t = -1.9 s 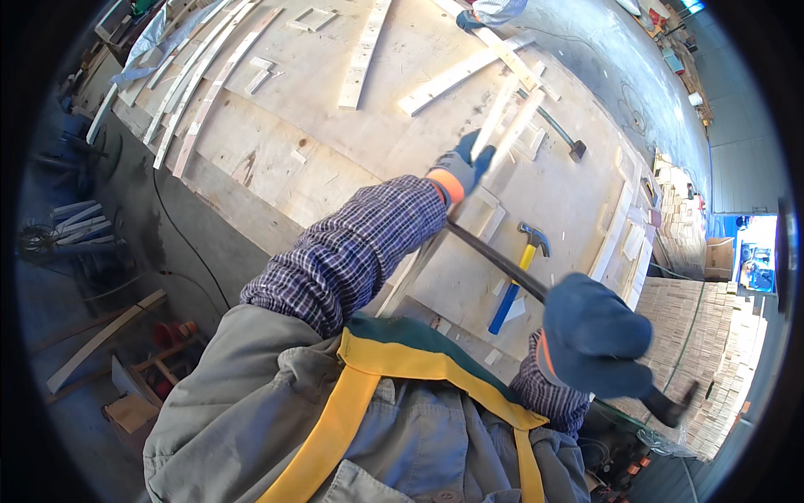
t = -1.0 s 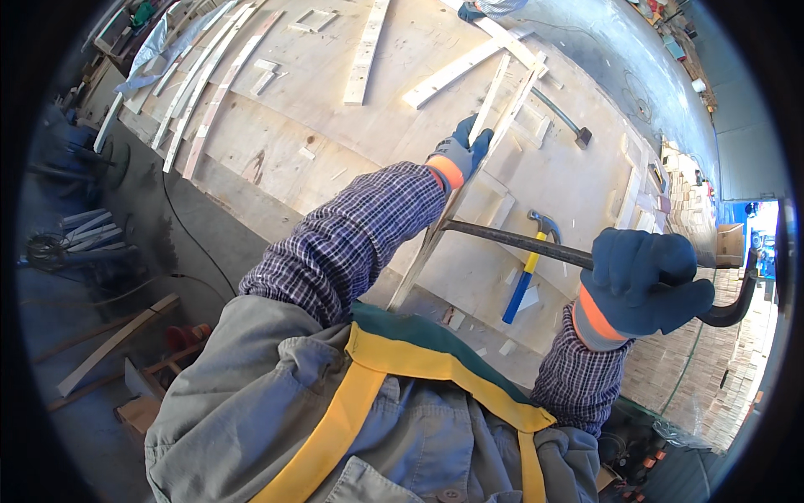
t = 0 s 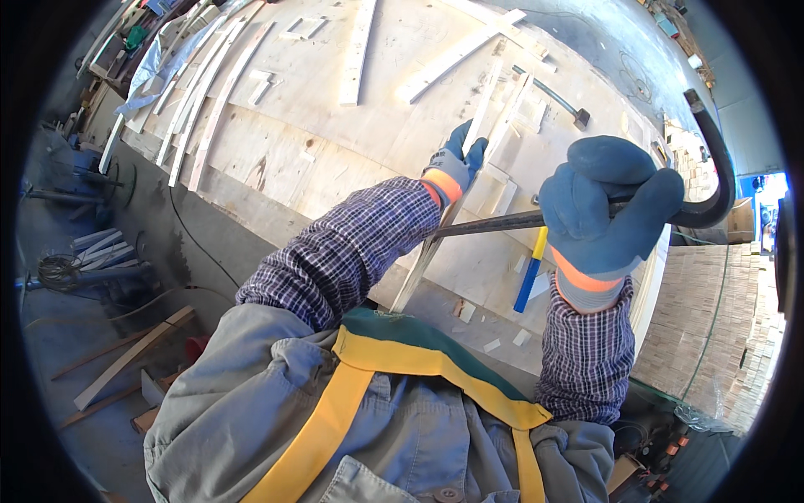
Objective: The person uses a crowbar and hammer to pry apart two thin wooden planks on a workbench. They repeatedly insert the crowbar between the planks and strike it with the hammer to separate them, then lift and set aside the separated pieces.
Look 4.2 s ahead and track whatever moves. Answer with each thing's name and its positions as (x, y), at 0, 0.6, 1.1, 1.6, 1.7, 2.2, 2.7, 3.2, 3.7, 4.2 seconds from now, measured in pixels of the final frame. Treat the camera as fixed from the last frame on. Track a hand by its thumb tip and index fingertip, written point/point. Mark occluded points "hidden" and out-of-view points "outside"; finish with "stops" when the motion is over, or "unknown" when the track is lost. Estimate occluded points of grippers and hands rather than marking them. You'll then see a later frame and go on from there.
black steel crowbar: (565, 215) (542, 162) (512, 136) (529, 165) (536, 184) (557, 217) (565, 277) (559, 309) (512, 292) (453, 268)
pair of joined thin wooden planks: (459, 189) (454, 170) (453, 175) (446, 174) (445, 172) (453, 177) (464, 173) (498, 237) (423, 218) (197, 266)
left hand: (483, 145)/(470, 128) (469, 128)/(455, 114) (471, 133)/(460, 125) (461, 129)/(450, 121) (463, 127)/(448, 118) (476, 133)/(459, 124) (460, 144)/(474, 152) (468, 211)/(515, 253) (372, 231)/(442, 249) (228, 318)/(261, 299)
right hand: (675, 190)/(579, 144) (615, 99)/(539, 96) (558, 59)/(520, 70) (605, 123)/(552, 118) (623, 157)/(571, 146) (646, 204)/(610, 192) (662, 292)/(631, 275) (648, 297)/(632, 276) (587, 277)/(570, 261) (524, 231)/(494, 214)

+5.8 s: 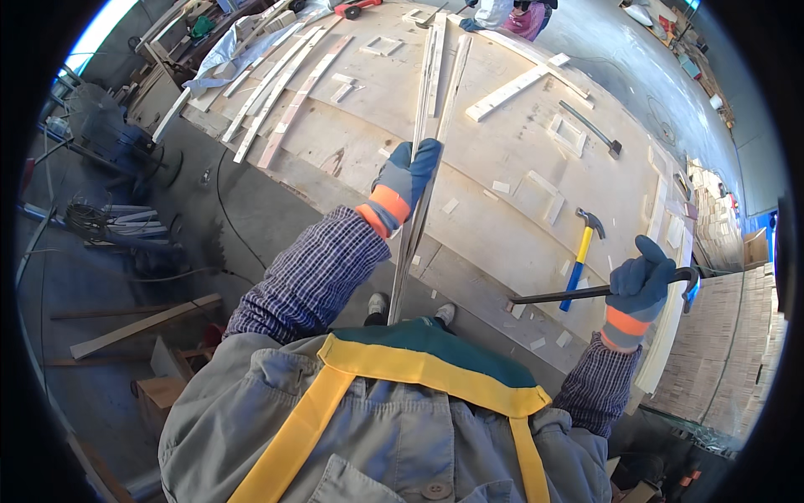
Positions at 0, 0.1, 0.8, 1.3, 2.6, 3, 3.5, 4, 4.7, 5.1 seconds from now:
black steel crowbar: (603, 290) (614, 297) (640, 264) (612, 195) (602, 200) (561, 247) (552, 253) (550, 256) (538, 227) (566, 238)
pair of joined thin wooden planks: (423, 176) (442, 172) (498, 185) (510, 178) (485, 163) (490, 158) (488, 159) (490, 161) stops
left hand: (434, 146)/(429, 162) (457, 145)/(449, 160) (519, 167)/(502, 172) (521, 167)/(509, 174) (493, 152)/(488, 165) (494, 149)/(489, 162) (494, 148)/(486, 158) (499, 151)/(490, 163) (507, 155)/(500, 167) (508, 152)/(499, 166)
right hand: (667, 259)/(638, 237) (691, 278)/(662, 246) (735, 270)/(713, 256) (694, 177)/(662, 164) (629, 183)/(617, 171) (572, 230)/(560, 227) (563, 236)/(549, 233) (560, 241)/(551, 235) (526, 221)/(518, 210) (580, 212)/(558, 207)

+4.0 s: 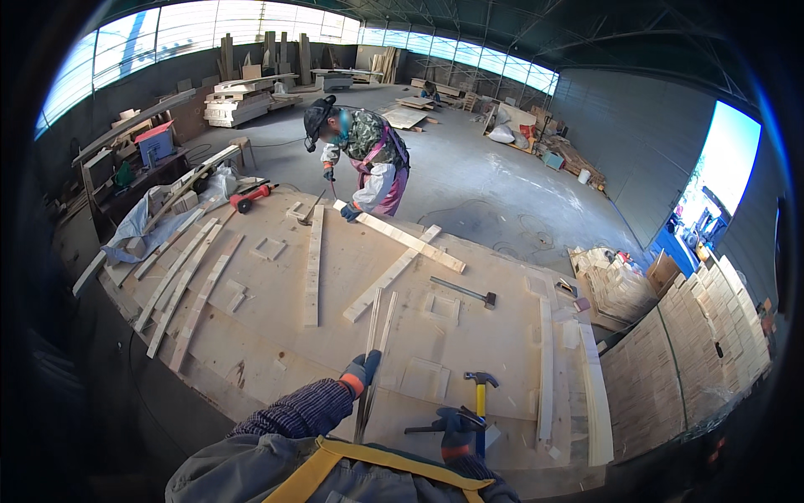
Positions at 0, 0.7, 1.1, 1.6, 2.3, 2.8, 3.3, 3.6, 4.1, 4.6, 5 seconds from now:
black steel crowbar: (446, 428) (425, 413) (446, 422) (475, 410) (431, 384) (423, 349) (419, 354) (411, 346) (420, 353) stops
left hand: (378, 353)/(374, 361) (386, 356)/(383, 365) (385, 354)/(381, 365) (386, 353)/(379, 362) (389, 353)/(381, 364) (389, 356)/(379, 362) (388, 355)/(377, 365) (383, 357)/(375, 369) (384, 359)/(379, 372) (377, 378)/(378, 366) (371, 382)/(367, 364)
right hand: (451, 413)/(442, 411) (413, 412)/(403, 405) (451, 400)/(433, 400) (555, 376)/(507, 385) (480, 344)/(432, 351) (449, 290)/(422, 304) (435, 308)/(415, 320) (422, 296)/(406, 310) (439, 307)/(419, 316) (440, 309)/(418, 318) (436, 317)/(413, 328)

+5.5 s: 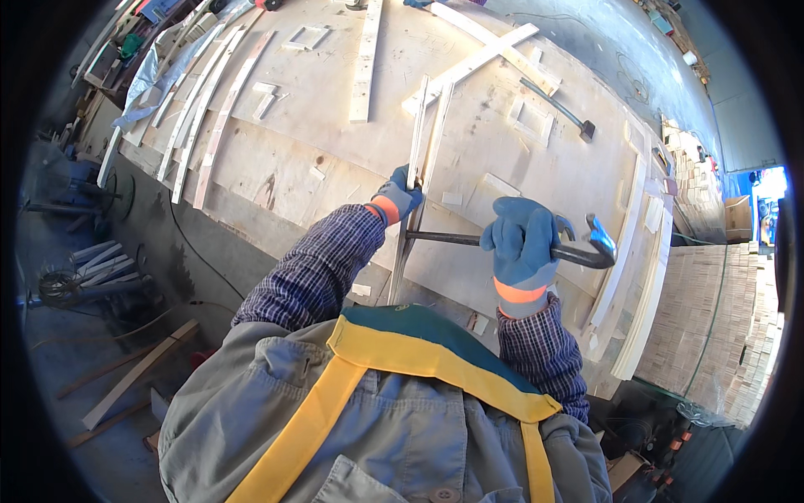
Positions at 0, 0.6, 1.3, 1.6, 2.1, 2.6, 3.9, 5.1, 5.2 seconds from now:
black steel crowbar: (502, 244) (571, 303) (462, 253) (501, 254) (495, 241) (524, 269) (460, 205) (465, 220) (463, 213)
pair of joined thin wooden planks: (416, 191) (386, 177) (519, 167) (543, 189) (514, 206) (488, 178) (487, 176) stops
left hand: (420, 192)/(413, 169) (393, 154)/(387, 139) (619, 93)/(611, 90) (471, 95)/(486, 79) (377, 271)/(380, 242) (387, 208)/(386, 195) (386, 198)/(384, 188) (370, 175)/(374, 182) (371, 177)/(375, 184)
right hand: (541, 213)/(505, 208) (634, 285)/(608, 264) (436, 257)/(459, 226) (494, 223)/(500, 213) (519, 193)/(507, 192) (556, 228)/(537, 222) (492, 200)/(467, 183) (448, 213)/(445, 205) (452, 207)/(449, 201)

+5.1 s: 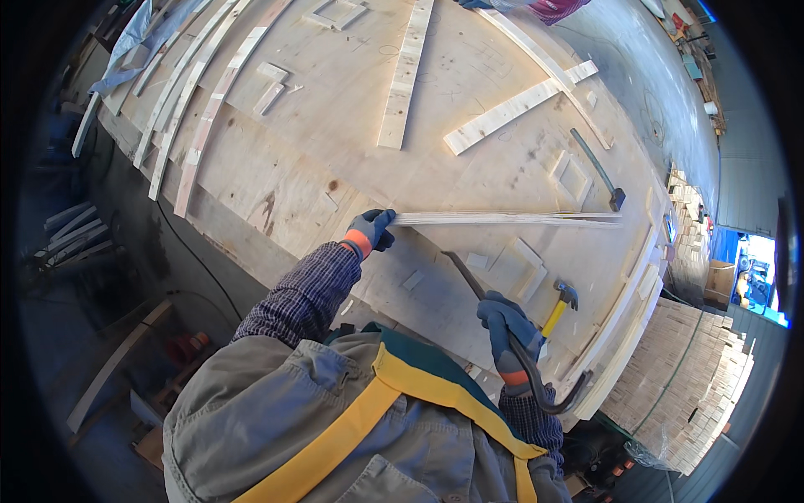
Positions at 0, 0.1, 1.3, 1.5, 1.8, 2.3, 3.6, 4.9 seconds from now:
black steel crowbar: (505, 329) (507, 326) (514, 307) (514, 305) (516, 296) (520, 298) (490, 284) (520, 259)
pair of joined thin wooden planks: (509, 219) (509, 222) (509, 224) (508, 223) (509, 224) (552, 228) stops
claw hammer with yellow and blue handle: (550, 324) (550, 324) (550, 324) (550, 324) (550, 324) (550, 324) (531, 314) (613, 357)
left hand: (390, 212)/(392, 216) (391, 214)/(393, 218) (393, 218)/(394, 221) (394, 218)/(394, 221) (392, 218)/(393, 219) (456, 271)/(448, 198) (533, 273)/(530, 285) (550, 282)/(546, 271)
right hand: (489, 317)/(487, 306) (498, 317)/(494, 306) (505, 298)/(503, 291) (505, 297)/(502, 291) (508, 289)/(505, 281) (493, 277)/(491, 263) (515, 322)/(516, 318) (608, 406)/(629, 398)

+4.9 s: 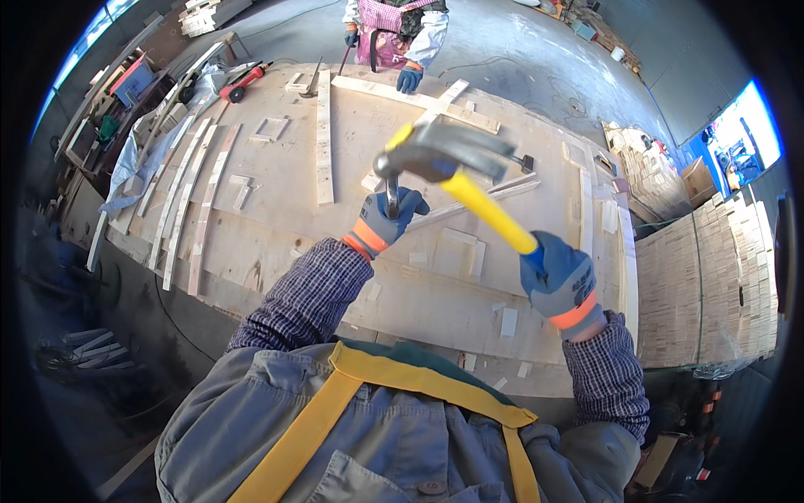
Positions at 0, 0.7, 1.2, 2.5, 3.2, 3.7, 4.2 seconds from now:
claw hammer with yellow and blue handle: (490, 214) (575, 183) (555, 233) (447, 327) (449, 328) (451, 328) (455, 324)
left hand: (420, 204)/(422, 205) (414, 203)/(418, 209) (410, 199)/(414, 210) (415, 213)/(422, 215) (424, 214)/(425, 219) (412, 219)/(422, 218) (411, 217)/(422, 216)
right hand: (527, 256)/(535, 234) (537, 244)/(549, 221) (521, 263)/(532, 240) (467, 338)/(474, 328) (470, 345)/(477, 336) (467, 343)/(474, 334) (464, 338)/(470, 330)

